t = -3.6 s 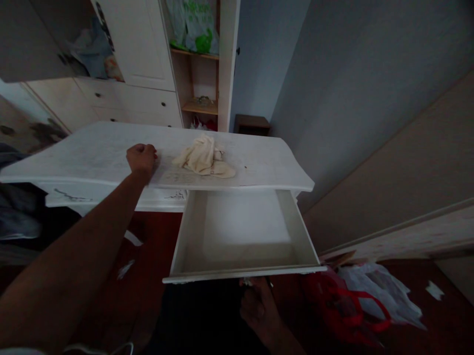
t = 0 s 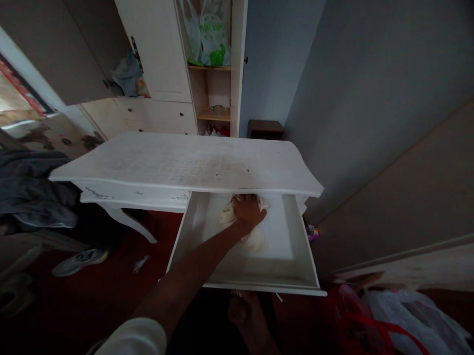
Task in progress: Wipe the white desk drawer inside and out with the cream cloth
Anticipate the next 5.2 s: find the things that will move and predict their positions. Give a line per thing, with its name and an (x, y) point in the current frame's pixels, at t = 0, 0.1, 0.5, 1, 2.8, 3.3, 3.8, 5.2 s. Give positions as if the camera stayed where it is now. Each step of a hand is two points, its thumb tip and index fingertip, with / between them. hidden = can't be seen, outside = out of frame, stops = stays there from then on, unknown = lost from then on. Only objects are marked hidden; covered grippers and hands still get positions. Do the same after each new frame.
cream cloth: (244, 219) (249, 219) (266, 216) (264, 213) (210, 253) (206, 238) hidden (264, 213)
left hand: (264, 208)/(253, 196) (270, 210)/(259, 197) (287, 216)/(281, 197) (279, 216)/(284, 203) (223, 268)/(236, 260) (222, 241)/(224, 219) unknown

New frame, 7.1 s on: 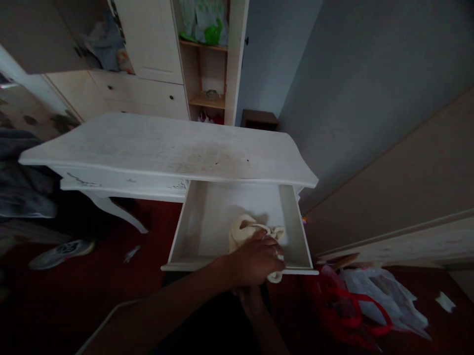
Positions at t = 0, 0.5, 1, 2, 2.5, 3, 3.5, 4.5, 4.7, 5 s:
cream cloth: (253, 243) (197, 240) (202, 212) (209, 206) (215, 199) (255, 198) (269, 204) (250, 250) (227, 251) (206, 246)
left hand: (274, 270)/(279, 271) (196, 256)/(216, 247) (204, 211)/(216, 195) (212, 224)/(231, 209) (219, 205)/(228, 189) (261, 208)/(272, 194) (274, 215)/(284, 205) (256, 259)/(265, 249) (238, 259)/(242, 239) (212, 248)/(215, 233)
right hand: (241, 264)/(235, 265) (243, 270)/(237, 276) (243, 270)/(237, 274) (243, 270)/(237, 274) (243, 269)/(235, 276) (242, 270)/(234, 276) (242, 270)/(233, 275) (243, 269)/(236, 271) (242, 269)/(236, 271) (242, 270)/(235, 275)

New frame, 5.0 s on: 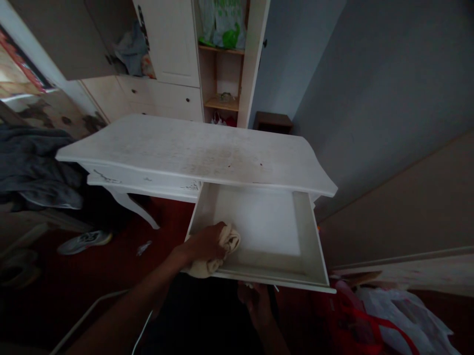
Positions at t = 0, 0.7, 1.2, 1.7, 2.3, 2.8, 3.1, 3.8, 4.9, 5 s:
cream cloth: (216, 248) (223, 206) (245, 199) (277, 216) (232, 147) (234, 160) (232, 157) stops
left hand: (222, 252)/(226, 237) (227, 206)/(232, 194) (251, 209)/(260, 192) (276, 225)/(294, 209) (234, 151)/(237, 127) (257, 155)/(254, 135) (200, 123)/(202, 126) (176, 152)/(177, 153) (178, 157)/(180, 156) (178, 158)/(179, 157)
right hand: (252, 278)/(244, 283) (251, 277)/(244, 283) (248, 279)/(244, 283) (251, 276)/(241, 283) (253, 279)/(241, 282) (255, 279)/(242, 285) (254, 279)/(242, 282) (254, 279)/(241, 282) (258, 283)/(247, 293) (258, 282)/(246, 291)

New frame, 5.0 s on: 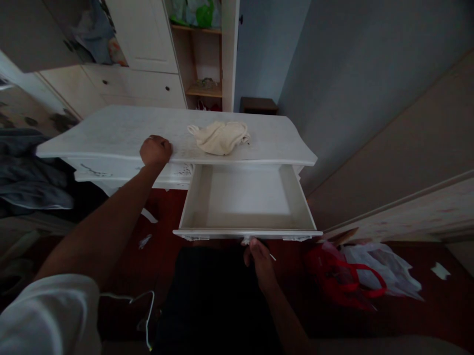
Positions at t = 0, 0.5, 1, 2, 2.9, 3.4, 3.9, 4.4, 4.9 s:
white desk drawer: (247, 202) (246, 200) (247, 187) (243, 176) stops
cream cloth: (220, 138) (220, 138) (220, 138) (220, 138) (220, 138) (215, 136) (209, 178) (204, 180) (208, 186)
right hand: (253, 239)/(244, 250) (250, 225)/(239, 234) (250, 198)/(240, 208) (246, 165)/(239, 177) (204, 134)/(212, 105) (205, 142)/(208, 139) (209, 187)/(193, 181) (200, 183)/(192, 182) (199, 190)/(194, 189)

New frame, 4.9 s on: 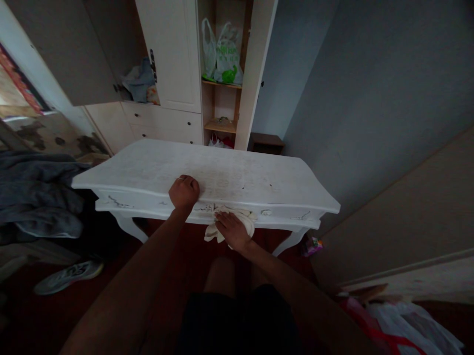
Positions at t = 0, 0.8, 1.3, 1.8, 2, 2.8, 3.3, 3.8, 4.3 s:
cream cloth: (230, 226) (264, 229) (288, 232) (301, 230) (285, 229) (225, 223) (226, 230) (264, 236) (309, 237)
right hand: (220, 229)/(214, 227) (258, 235)/(250, 233) (286, 235)/(274, 228) (304, 227)/(300, 212) (286, 227)/(280, 212) (225, 223)/(214, 215) (220, 231)/(211, 226) (268, 242)/(253, 229) (310, 236)/(301, 220)

